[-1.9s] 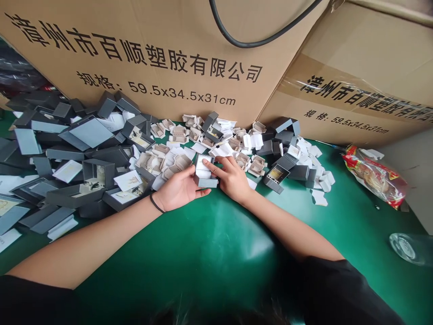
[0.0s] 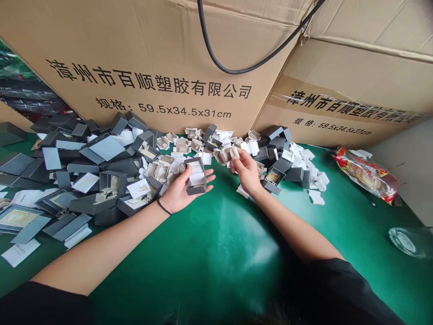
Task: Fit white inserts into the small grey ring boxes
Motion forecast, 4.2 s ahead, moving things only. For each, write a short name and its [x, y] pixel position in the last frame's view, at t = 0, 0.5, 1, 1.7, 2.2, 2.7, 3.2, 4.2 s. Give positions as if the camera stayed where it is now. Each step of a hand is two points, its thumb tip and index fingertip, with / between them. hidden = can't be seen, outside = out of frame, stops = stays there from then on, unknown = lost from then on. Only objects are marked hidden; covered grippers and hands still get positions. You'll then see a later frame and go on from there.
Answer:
small grey ring box: [196, 177] [191, 177] [190, 177] [191, 176] [191, 175] [186, 175] [194, 178] [190, 179]
white folded insert: [233, 155] [216, 167] [215, 166] [216, 169] [213, 166] [211, 170] [222, 168] [217, 169]
right hand: [233, 157]/[229, 150] [226, 164]/[221, 159] [220, 168]/[216, 160] [224, 167]/[216, 163] [220, 170]/[215, 157] [216, 173]/[216, 167] [223, 168]/[222, 169] [217, 177]/[215, 166]

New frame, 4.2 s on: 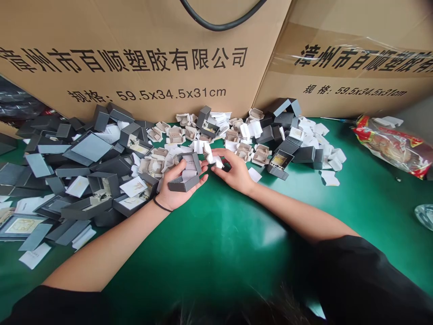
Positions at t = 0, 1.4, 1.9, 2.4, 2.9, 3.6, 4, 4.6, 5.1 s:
small grey ring box: [185, 172] [190, 176] [188, 174] [192, 176] [197, 174] [197, 175] [197, 172] [198, 170] [200, 170]
white lid insert: [188, 167] [193, 171] [190, 167] [194, 172] [196, 174] [197, 175] [196, 172] hidden hidden
left hand: [184, 159]/[197, 159] [190, 161]/[202, 160] [187, 161]/[197, 158] [192, 163]/[204, 162] [195, 167]/[197, 164] [196, 173]/[194, 157] [199, 174]/[195, 157] [207, 179]/[195, 151] [207, 179]/[196, 152]
right hand: [214, 167]/[211, 156] [212, 176]/[208, 156] [214, 176]/[204, 157] [209, 181]/[203, 160] [216, 162]/[215, 148] [216, 164]/[214, 149] [216, 164]/[213, 149] [208, 177]/[207, 155] [209, 178]/[206, 158]

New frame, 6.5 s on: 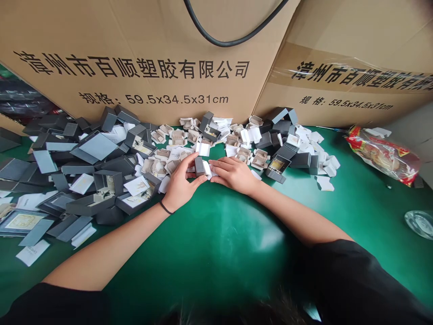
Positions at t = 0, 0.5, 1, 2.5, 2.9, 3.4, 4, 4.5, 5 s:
white folded insert: [208, 169] [206, 169] [208, 169] [215, 176] [214, 177] stops
right hand: [212, 182]/[210, 172] [214, 181]/[208, 171] [214, 179]/[210, 172] [211, 182]/[208, 176] [210, 182]/[208, 177] [211, 183]/[206, 175] [211, 181]/[208, 176] [208, 182]/[208, 181] [209, 185]/[205, 178]

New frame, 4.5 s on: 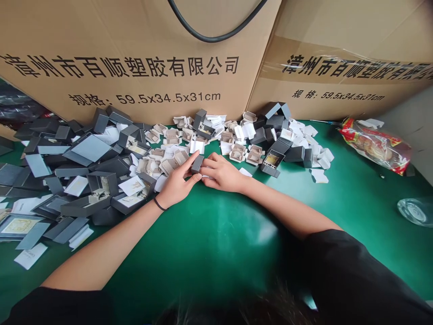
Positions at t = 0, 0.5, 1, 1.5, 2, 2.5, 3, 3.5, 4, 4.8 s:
small grey ring box: [199, 166] [200, 166] [198, 167] [190, 171] [196, 183] [195, 172] [196, 171] [203, 175] [199, 173] [199, 177]
white lid insert: hidden hidden hidden [190, 168] [193, 178] [194, 169] hidden hidden hidden hidden
white folded insert: [205, 175] [207, 176] [205, 177] [199, 177] [199, 186] [202, 177] [204, 177] [212, 175] [206, 177] [207, 182]
white folded insert: [246, 172] [246, 172] [246, 172] [237, 181] [233, 166] stops
left hand: [202, 175]/[198, 152] [202, 175]/[197, 152] [200, 176]/[196, 153] [189, 166]/[190, 154] [195, 170]/[201, 162] [191, 168]/[192, 153] [199, 172]/[201, 158] [204, 180]/[203, 163] [197, 176]/[201, 165] [200, 178]/[204, 169]
right hand: [203, 179]/[203, 178] [203, 182]/[200, 175] [205, 174]/[198, 169] [238, 135]/[232, 137] [217, 124]/[218, 138] [212, 160]/[210, 160] [205, 171]/[204, 163] [210, 171]/[208, 164] [208, 180]/[206, 176] [205, 182]/[206, 180]

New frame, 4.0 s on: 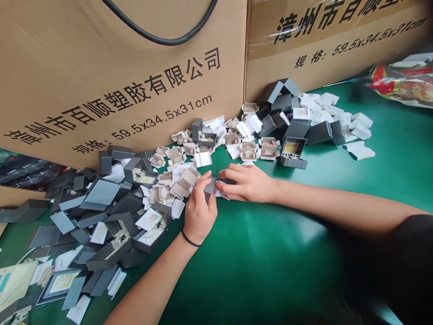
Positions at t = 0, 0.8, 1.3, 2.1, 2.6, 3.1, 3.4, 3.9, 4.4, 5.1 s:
small grey ring box: [213, 189] [214, 193] [214, 196] [213, 197] [219, 203] [220, 206] [221, 208] [214, 199] [213, 206] [218, 194]
white folded insert: [221, 191] [224, 196] [226, 198] [225, 205] [224, 207] [227, 209] [227, 212] [219, 204] [224, 211] [225, 189]
left hand: [212, 192]/[212, 180] [215, 193]/[216, 182] [213, 194]/[213, 179] [218, 203]/[212, 180] [202, 198]/[213, 183] [208, 201]/[214, 185] [209, 204]/[215, 186] [202, 197]/[209, 183] [204, 214]/[206, 185] [224, 202]/[218, 191]
right hand: [224, 193]/[221, 188] [222, 196]/[222, 193] [224, 198]/[221, 191] [223, 199]/[217, 193] [223, 231]/[215, 207] [228, 225]/[218, 214] [225, 228]/[217, 216] [220, 218]/[217, 208] [231, 196]/[214, 190] [222, 181]/[217, 177]

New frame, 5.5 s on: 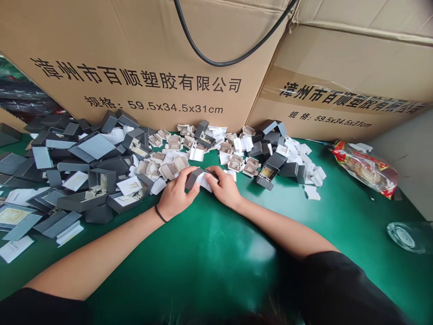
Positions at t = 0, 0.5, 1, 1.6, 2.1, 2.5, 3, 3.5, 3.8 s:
white lid insert: hidden hidden hidden [198, 172] [198, 174] [198, 179] [201, 186] [201, 180] hidden
white folded insert: [205, 182] [201, 186] [199, 186] [203, 181] [201, 184] [200, 190] [202, 195] [200, 190] [199, 189]
left hand: [198, 183]/[195, 168] [196, 178]/[194, 168] [191, 177]/[193, 168] [197, 174]/[191, 163] [196, 174]/[192, 182] [196, 176]/[196, 176] [198, 180]/[197, 183] [199, 178]/[199, 182] [199, 179]/[202, 177]
right hand: [206, 174]/[205, 172] [201, 182]/[201, 172] [200, 183]/[201, 172] [205, 176]/[205, 169] [201, 179]/[203, 173] [202, 176]/[205, 178] [201, 179]/[205, 182] [205, 176]/[207, 174] [205, 180]/[204, 173]

